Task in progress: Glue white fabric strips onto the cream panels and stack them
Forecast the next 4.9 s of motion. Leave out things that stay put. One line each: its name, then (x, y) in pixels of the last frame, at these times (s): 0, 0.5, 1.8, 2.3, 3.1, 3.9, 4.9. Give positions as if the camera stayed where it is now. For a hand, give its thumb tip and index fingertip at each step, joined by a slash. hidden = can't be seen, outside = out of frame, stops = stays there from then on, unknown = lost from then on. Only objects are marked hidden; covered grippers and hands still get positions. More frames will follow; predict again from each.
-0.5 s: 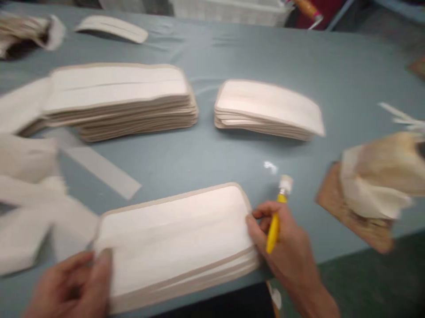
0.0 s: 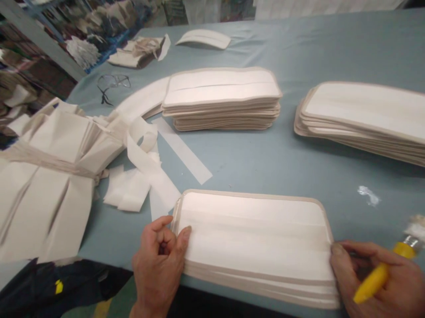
yellow-handled glue brush: (384, 255) (387, 258) (371, 247) (389, 252) (383, 248) (385, 248) (376, 247)
white fabric strip: (254, 237) (244, 233) (258, 236) stops
left hand: (181, 225)/(169, 220) (172, 231)/(174, 224) outside/(281, 236) outside/(315, 240) outside/(335, 238) outside/(370, 235) (214, 281)/(188, 221)

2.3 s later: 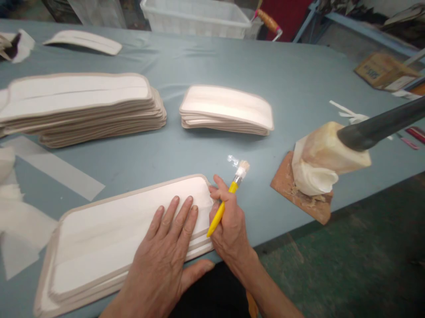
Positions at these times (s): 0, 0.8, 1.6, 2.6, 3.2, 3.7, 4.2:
left hand: (210, 262)/(197, 211) (232, 259)/(209, 203) (243, 280)/(208, 193) (105, 301)/(55, 255) (135, 301)/(103, 237) (166, 279)/(143, 218) (196, 270)/(177, 207)
right hand: (215, 206)/(209, 196) (212, 202)/(212, 193) (204, 206)/(216, 191) (207, 205)/(209, 197) (207, 205)/(207, 200) (213, 205)/(205, 197) (214, 207)/(205, 196)

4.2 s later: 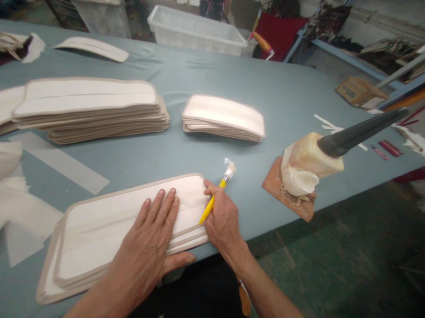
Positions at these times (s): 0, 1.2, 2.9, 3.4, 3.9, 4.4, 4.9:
yellow-handled glue brush: (218, 193) (216, 194) (112, 242) (132, 233) (172, 218) (177, 214) (192, 206)
left hand: (195, 256)/(178, 202) (224, 256)/(210, 197) unknown
right hand: (212, 203)/(204, 193) (207, 199)/(205, 195) (104, 251)/(103, 267) (126, 242)/(127, 258) (165, 240)/(168, 240) (169, 234)/(172, 232) (189, 227)/(187, 225)

